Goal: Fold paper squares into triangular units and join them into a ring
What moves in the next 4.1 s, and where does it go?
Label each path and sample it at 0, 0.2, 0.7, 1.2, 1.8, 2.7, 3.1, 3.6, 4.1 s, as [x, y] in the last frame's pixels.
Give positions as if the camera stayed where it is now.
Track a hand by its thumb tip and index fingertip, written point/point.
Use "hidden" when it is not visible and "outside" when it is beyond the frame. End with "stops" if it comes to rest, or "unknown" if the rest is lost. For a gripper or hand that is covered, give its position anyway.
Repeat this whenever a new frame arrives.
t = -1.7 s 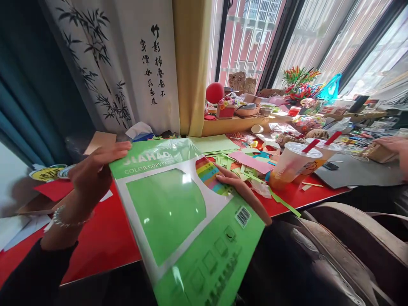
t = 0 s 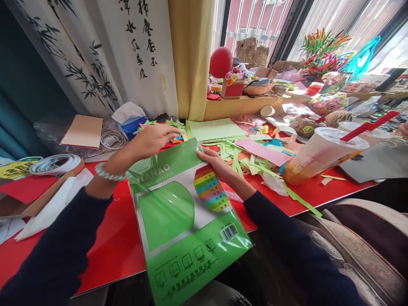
plastic pack of colored copy paper: [185, 217] [188, 218] [191, 220] [192, 218] [193, 220] [192, 219] [197, 217] [194, 217] [200, 211]
left hand: [175, 137]/[179, 137] [204, 142]/[208, 145] [208, 149]/[206, 151] [201, 143]/[196, 141] [196, 145]/[199, 137] [184, 146]/[178, 150] [186, 154]/[183, 153] [178, 152]/[176, 153] [176, 158]/[177, 156]
right hand: [196, 153]/[191, 152] [200, 156]/[196, 155] [201, 157]/[196, 156] [201, 156]/[197, 155] [199, 159]/[195, 158] [201, 159]/[197, 157] [204, 156]/[200, 156] [202, 160]/[197, 157] [206, 157]/[203, 153]

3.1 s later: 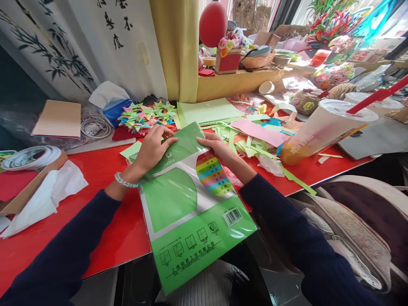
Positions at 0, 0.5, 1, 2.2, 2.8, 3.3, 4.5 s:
plastic pack of colored copy paper: [191, 202] [188, 203] [194, 196] [197, 189] stops
left hand: [176, 138]/[173, 137] [166, 136]/[165, 137] [165, 143]/[167, 141] [165, 149]/[161, 134] [156, 139]/[157, 135] [163, 154]/[159, 136] [153, 137]/[156, 133]
right hand: [195, 138]/[191, 139] [193, 143]/[188, 140] [197, 139]/[194, 136] [204, 133]/[202, 132] [204, 133]/[201, 131] [207, 131]/[205, 130] [208, 131]/[204, 130]

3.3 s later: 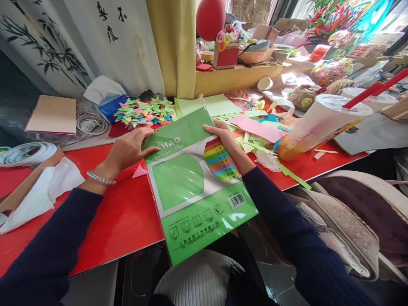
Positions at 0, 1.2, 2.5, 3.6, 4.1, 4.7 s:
plastic pack of colored copy paper: [195, 182] [194, 182] [190, 186] hidden hidden [190, 69]
left hand: [160, 150]/[155, 132] [149, 133]/[152, 129] [141, 116]/[152, 113] [102, 162]/[110, 155] [81, 164]/[88, 155] [148, 106]/[135, 57]

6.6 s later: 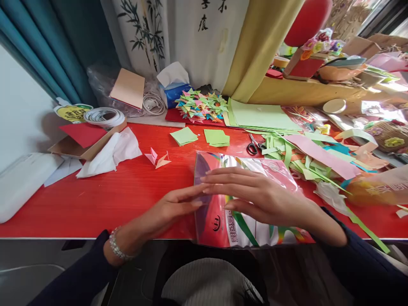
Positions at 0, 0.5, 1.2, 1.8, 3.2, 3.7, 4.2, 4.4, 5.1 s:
plastic pack of colored copy paper: [245, 204] [218, 206] [227, 206] [224, 205] [225, 203] [225, 205] [223, 206] stops
left hand: [204, 201]/[212, 184] [225, 230]/[247, 194] [202, 204]/[204, 184] [208, 214]/[217, 192] [201, 207]/[207, 183] [200, 219]/[214, 191] [196, 222]/[215, 191] [197, 220]/[215, 192] [196, 225]/[224, 200]
right hand: [227, 203]/[208, 190] [230, 188]/[194, 192] [222, 173]/[230, 191] [228, 177]/[233, 193] [223, 179]/[224, 193] [224, 179]/[224, 194] stops

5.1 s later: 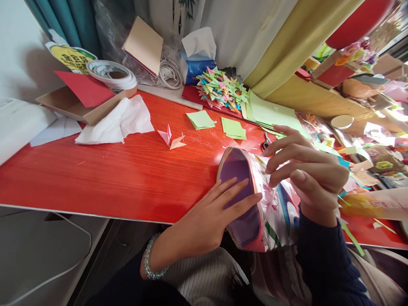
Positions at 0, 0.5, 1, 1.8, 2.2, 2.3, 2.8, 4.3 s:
left hand: [218, 215]/[258, 195] [222, 201]/[240, 191] [220, 206]/[243, 191] [213, 199]/[226, 192] [218, 202]/[231, 193] [221, 203]/[234, 194] [225, 197]/[225, 170] [225, 201]/[241, 178]
right hand: [284, 177]/[272, 188] [282, 178]/[272, 190] [281, 177]/[271, 191] [275, 177]/[270, 191] [272, 178]/[271, 191] [273, 178]/[271, 191] [279, 182]/[273, 197] [279, 185]/[274, 197]

